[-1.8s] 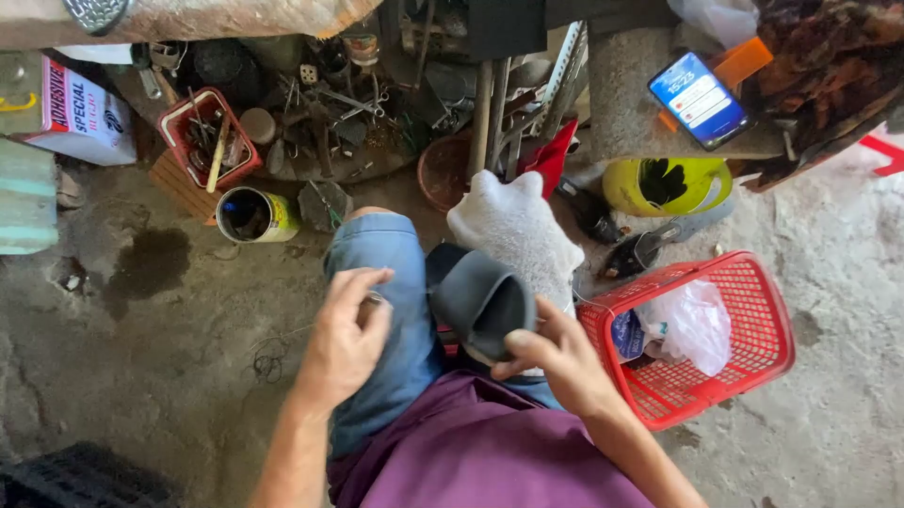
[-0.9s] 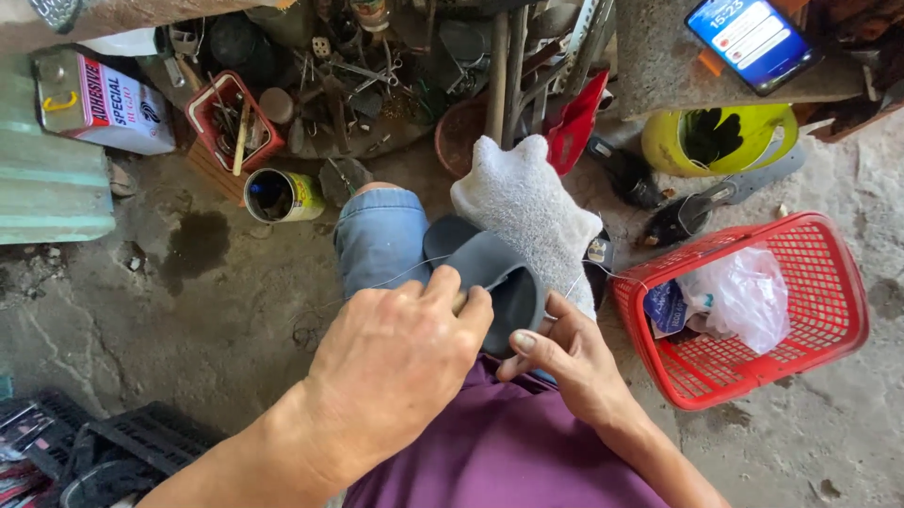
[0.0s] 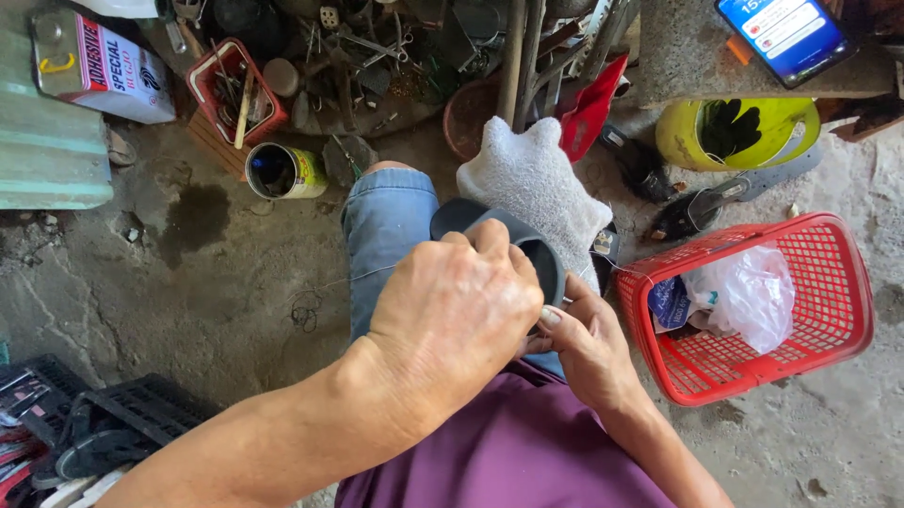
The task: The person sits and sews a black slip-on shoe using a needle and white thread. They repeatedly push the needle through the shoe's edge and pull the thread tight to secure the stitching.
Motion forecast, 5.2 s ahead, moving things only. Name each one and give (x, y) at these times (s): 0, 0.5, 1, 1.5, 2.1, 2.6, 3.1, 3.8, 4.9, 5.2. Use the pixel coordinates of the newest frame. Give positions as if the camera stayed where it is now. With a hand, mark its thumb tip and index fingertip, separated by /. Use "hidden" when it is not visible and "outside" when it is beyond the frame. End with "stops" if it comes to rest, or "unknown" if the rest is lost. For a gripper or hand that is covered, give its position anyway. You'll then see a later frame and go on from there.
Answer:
black slip-on sandal: (511, 243) (523, 242) (457, 219) (506, 257) (464, 264) (474, 259) (460, 273) stops
sewing awl needle: hidden hidden hidden (510, 262) (437, 276) (467, 245) hidden hidden hidden (414, 263)
white thread: (360, 277) (360, 277) (360, 277) (360, 277) (583, 271) (586, 260) (602, 259) (493, 246) (576, 250) (579, 252)
left hand: (498, 281)/(497, 267) (513, 297)/(509, 287) (525, 285)/(522, 287) (489, 299)/(499, 279) (421, 301)/(434, 273) (451, 262)/(468, 241) (419, 276)/(433, 256) (417, 275)/(431, 260) (428, 294)/(388, 300) (420, 284)/(417, 285)
right hand: (540, 313)/(531, 284) (544, 318)/(535, 291) (549, 326)/(551, 307) (516, 308)/(534, 290) (459, 332)/(482, 274) (475, 327)/(498, 253) (498, 321)/(483, 323) (497, 270)/(493, 255) (480, 283)/(451, 249) (471, 282)/(462, 246)

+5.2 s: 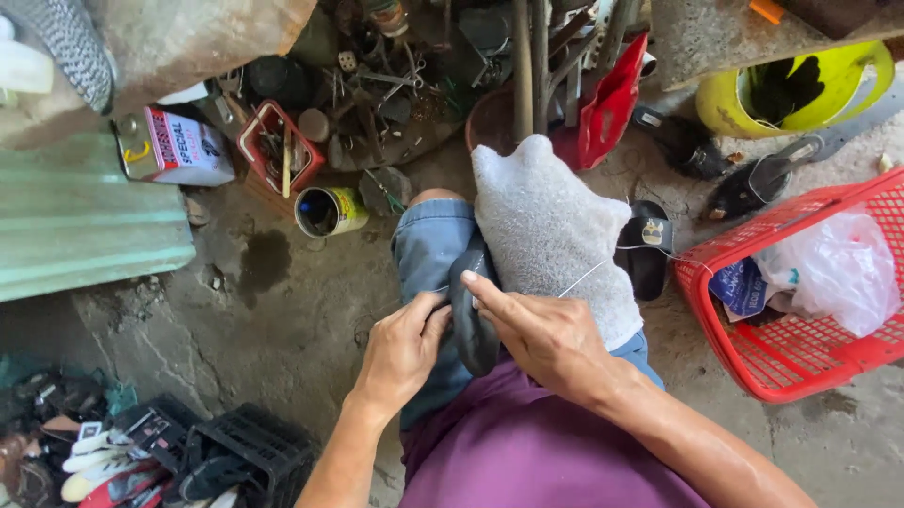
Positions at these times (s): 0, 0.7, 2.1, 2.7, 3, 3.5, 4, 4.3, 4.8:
black slip-on sandal: (473, 308) (465, 308) (456, 310) (503, 296) (510, 296) (507, 289) (489, 294) (455, 316) (417, 347)
sewing awl needle: (439, 294) (353, 367) (450, 307) (494, 300) (499, 298) (494, 302) (460, 301) (395, 345) (414, 340)
white thread: (579, 279) (401, 329) (467, 310) (381, 323) (388, 319) (388, 317) (378, 321) (385, 345) (369, 351)
left hand: (447, 313)/(444, 314) (372, 368)/(361, 379) (450, 304)/(442, 257) (475, 309)/(503, 306) (480, 316)/(508, 308) (474, 323)/(507, 312) (472, 304)/(483, 297) (418, 329)/(430, 317) (449, 324)/(450, 321)
right hand: (489, 310)/(472, 279) (506, 309)/(495, 285) (491, 368)/(479, 366) (542, 351)/(559, 348) (542, 349)/(559, 343) (537, 341)/(543, 334) (510, 349)/(523, 336) (474, 388)/(481, 355) (434, 389)/(418, 347)

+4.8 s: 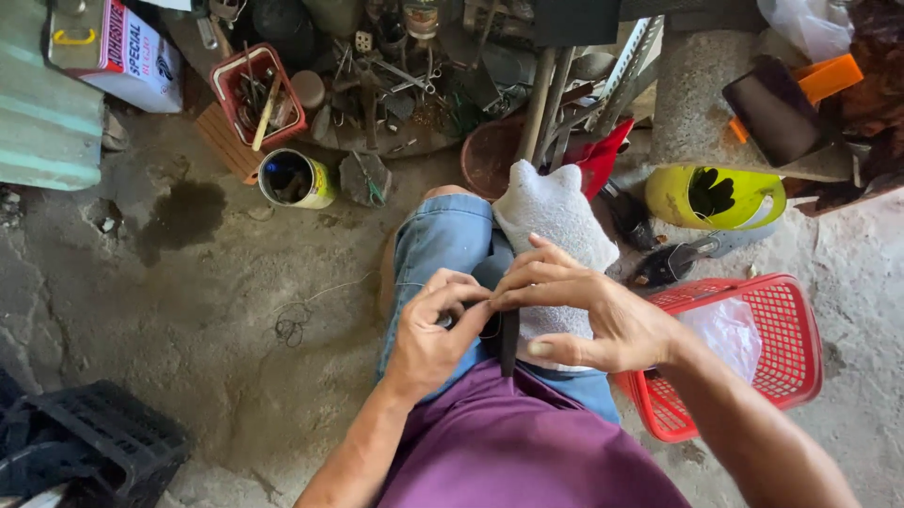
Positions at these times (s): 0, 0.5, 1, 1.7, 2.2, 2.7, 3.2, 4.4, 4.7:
black slip-on sandal: (501, 313) (501, 313) (501, 313) (501, 313) (538, 297) (566, 281) (576, 277) (605, 298) (598, 289)
sewing awl needle: (452, 316) (209, 393) hidden hidden (432, 322) (559, 300) (572, 269) hidden hidden
white thread: (487, 299) (360, 346) (443, 331) (538, 371) (507, 278) (517, 272) (558, 261) (648, 327) (614, 265)
left hand: (493, 306)/(494, 304) (214, 394)/(218, 396) (354, 335)/(343, 303) (517, 358)/(536, 328) (451, 330)/(448, 272) (525, 338)/(542, 306) (532, 295)/(545, 295) (583, 261)/(583, 268) (563, 263)/(556, 274)
right hand: (533, 351)/(491, 315) (542, 317)/(527, 281) (600, 345)/(582, 345) (785, 419)/(810, 426) (516, 348)/(570, 263) (531, 327)/(600, 257) (532, 323)/(602, 256) (548, 320)/(603, 252) (545, 319)/(605, 249)

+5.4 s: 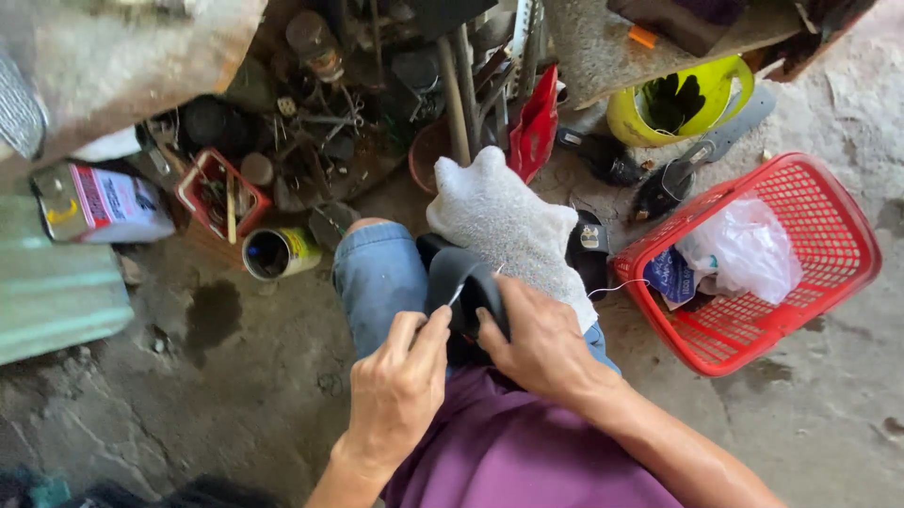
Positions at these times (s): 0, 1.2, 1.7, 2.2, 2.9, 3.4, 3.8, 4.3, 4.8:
black slip-on sandal: (463, 285) (446, 281) (440, 300) (440, 300) (422, 302) (422, 303) (413, 307) stops
sewing awl needle: (455, 296) (435, 280) (426, 292) (416, 304) (395, 339) (380, 336) (372, 349) (420, 386) (425, 346)
white thread: (614, 286) (547, 305) (463, 283) (450, 279) (396, 316) (405, 316) (402, 318) (407, 337) (396, 319)
left hand: (440, 328)/(447, 311) (421, 297)/(435, 275) (409, 304)/(415, 294) (424, 310)/(417, 299) (415, 340)/(365, 367) (398, 342)/(372, 366) (399, 337)/(387, 313) (417, 359)/(408, 390) (404, 329)/(396, 354)
right hand: (481, 318)/(488, 288) (471, 330)/(465, 291) (494, 280)/(489, 264) (462, 284)/(447, 273) (447, 288)/(430, 256) (483, 312)/(460, 264) (419, 355)/(420, 327) (429, 341)/(432, 331) (432, 340)/(430, 306)

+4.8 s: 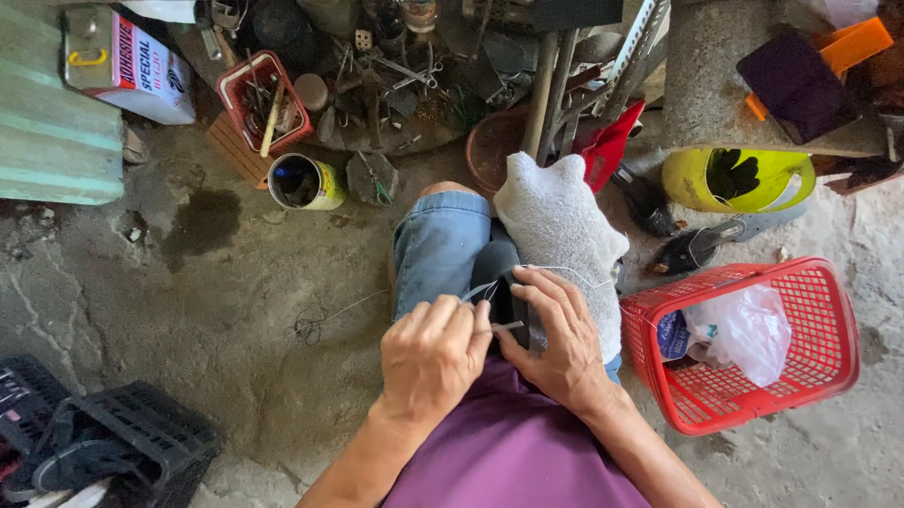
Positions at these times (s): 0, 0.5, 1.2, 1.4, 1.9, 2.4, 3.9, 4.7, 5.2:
black slip-on sandal: (499, 285) (506, 285) (498, 290) (499, 288) (499, 288) (499, 288) (532, 262) (529, 263) (509, 272)
sewing awl needle: (501, 327) (443, 326) (467, 336) (475, 339) (441, 346) (397, 289) (547, 256) (555, 269) (503, 266)
white thread: (477, 292) (476, 304) (430, 304) (495, 296) (492, 296) (452, 282) (484, 251) (484, 251) (568, 292)
left hand: (486, 305)/(466, 327) (464, 330)/(455, 341) (296, 326)/(285, 305) (479, 325)/(469, 290) (462, 326)/(484, 313) (408, 302)/(411, 275) (522, 291)/(533, 265) (528, 300)/(547, 280) (472, 280)/(495, 268)
right hand: (499, 324)/(515, 290) (488, 340)/(515, 281) (546, 304)/(528, 274) (574, 292)/(560, 282) (583, 292)/(580, 293) (520, 345)/(548, 322) (579, 287)/(560, 342) (550, 296)/(571, 305) (509, 322)/(533, 274)

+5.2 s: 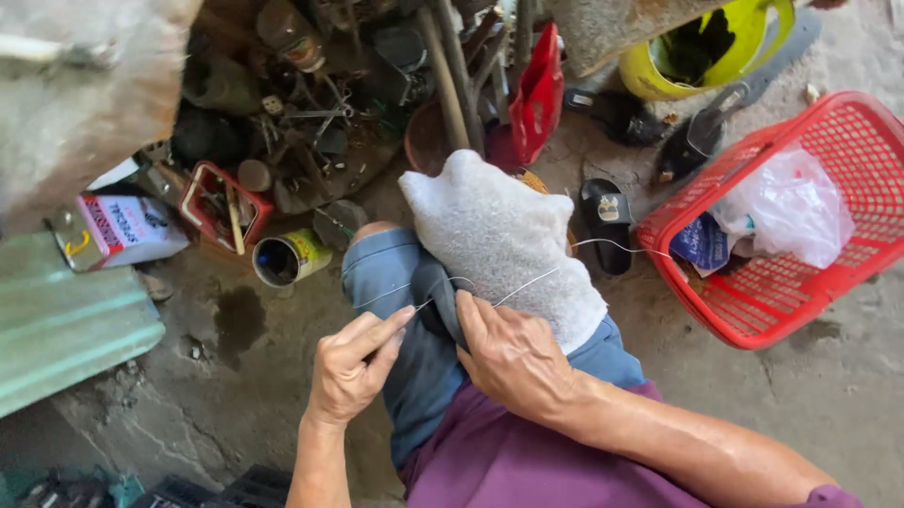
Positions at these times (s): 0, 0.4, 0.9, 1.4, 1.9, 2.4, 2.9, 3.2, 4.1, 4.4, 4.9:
black slip-on sandal: (442, 299) (447, 292) (435, 314) (435, 314) (428, 322) (418, 329) (417, 331) (430, 326) (435, 322) (431, 322) (415, 335)
sewing awl needle: (422, 305) (433, 286) (404, 304) (408, 313) (395, 323) (374, 349) (378, 350) (430, 421) (354, 431) outside (318, 371)
white thread: (516, 289) (523, 279) (471, 284) (446, 297) (439, 299) (397, 328) (407, 321) (422, 358) (412, 349) (351, 373) (390, 342)
left hand: (398, 332)/(412, 312) (412, 306)/(429, 285) (393, 314)/(406, 302) (418, 320)/(411, 311) (416, 335)/(377, 345) (401, 359)/(373, 372) (396, 344)/(391, 325) (430, 387)/(435, 401) (370, 431)/(353, 445) (185, 488)/outside (304, 385)/(296, 374)
right hand: (463, 347)/(461, 295) (476, 323)/(465, 279) (495, 274)/(506, 268) (459, 309)/(446, 306) (449, 309)/(433, 268) (491, 346)/(466, 357) (437, 380)/(446, 294) (451, 377)/(492, 353) (466, 352)/(512, 352) (489, 349)/(516, 335) (533, 321)/(532, 320)

